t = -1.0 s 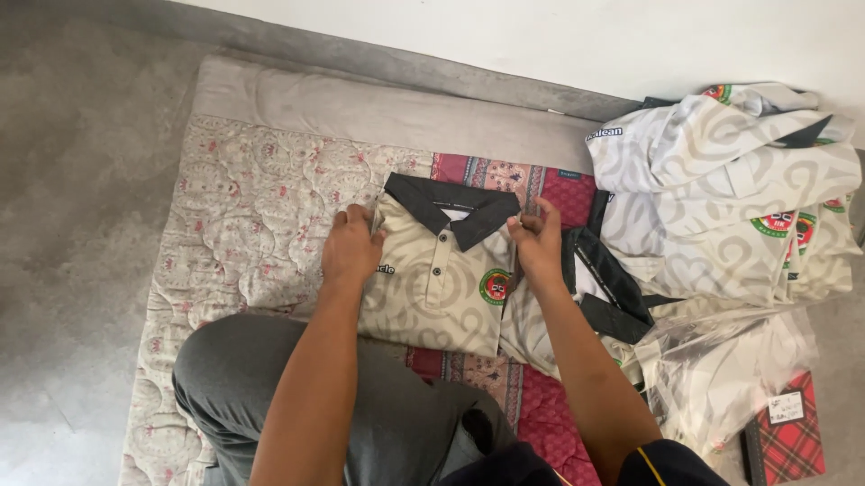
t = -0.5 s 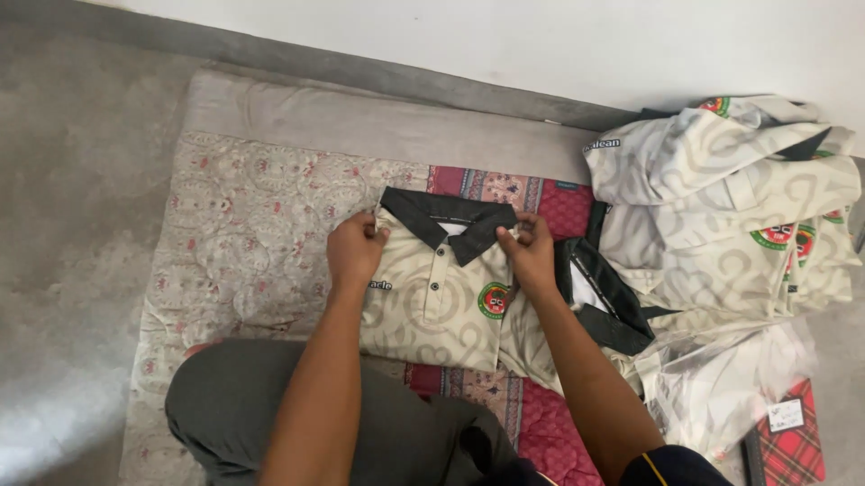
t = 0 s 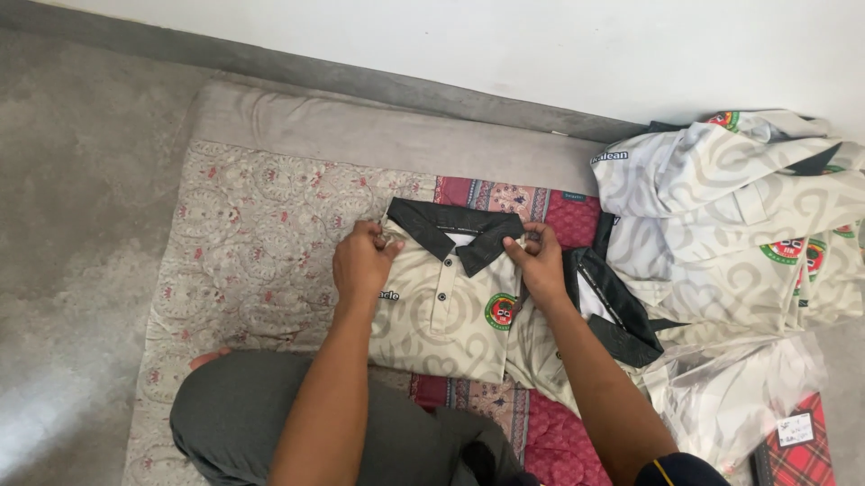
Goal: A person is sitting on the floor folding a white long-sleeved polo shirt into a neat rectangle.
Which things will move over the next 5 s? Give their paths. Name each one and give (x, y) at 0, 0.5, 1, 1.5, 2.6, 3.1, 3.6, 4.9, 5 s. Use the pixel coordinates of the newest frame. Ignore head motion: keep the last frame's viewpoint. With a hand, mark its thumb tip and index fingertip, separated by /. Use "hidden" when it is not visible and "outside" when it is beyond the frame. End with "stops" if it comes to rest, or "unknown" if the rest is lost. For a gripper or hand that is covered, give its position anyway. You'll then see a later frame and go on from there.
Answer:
folded polo shirt with dark collar and round badge: (443, 294) (445, 292) (450, 288) (451, 287) (457, 285) (442, 286) (415, 290) stops
left hand: (399, 246)/(379, 236) (394, 243)/(375, 225) (418, 247)/(406, 241) (404, 276)/(386, 248) (445, 340)/(437, 326) (413, 341)/(398, 341) (410, 314)/(379, 291) outside outside
right hand: (507, 239)/(524, 227) (505, 239)/(522, 226) (505, 239)/(524, 224) (508, 238)/(528, 220) (523, 229)/(532, 211) (509, 228)/(534, 209) (390, 278)/(396, 226) (235, 467)/(214, 463) outside

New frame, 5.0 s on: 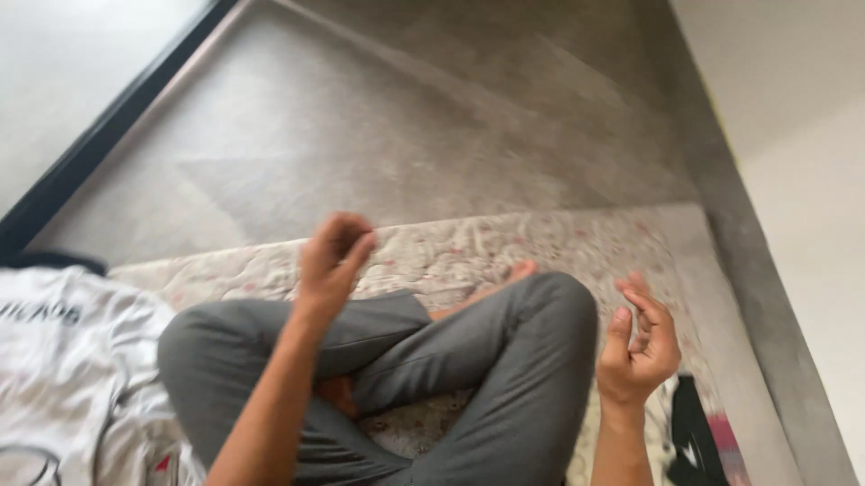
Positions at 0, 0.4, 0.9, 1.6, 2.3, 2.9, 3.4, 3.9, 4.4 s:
white long-sleeved shirt printed KARTIKA 05: (61, 378) (61, 378) (61, 378) (15, 340) (8, 294) (19, 272) (113, 166) (205, 83) (400, 10)
left hand: (372, 242)/(369, 233) (57, 344)/(8, 345) (96, 363)/(51, 366) outside outside (36, 439)/(4, 431) (132, 299)/(128, 277) (149, 188)/(142, 169) (258, 5)/outside
right hand: (623, 313)/(625, 298) (93, 264)/(51, 248) (83, 345)/(66, 301) (127, 268)/(110, 207) (77, 173)/(69, 143) outside (186, 34)/(144, 6) outside (618, 53)/(602, 19)

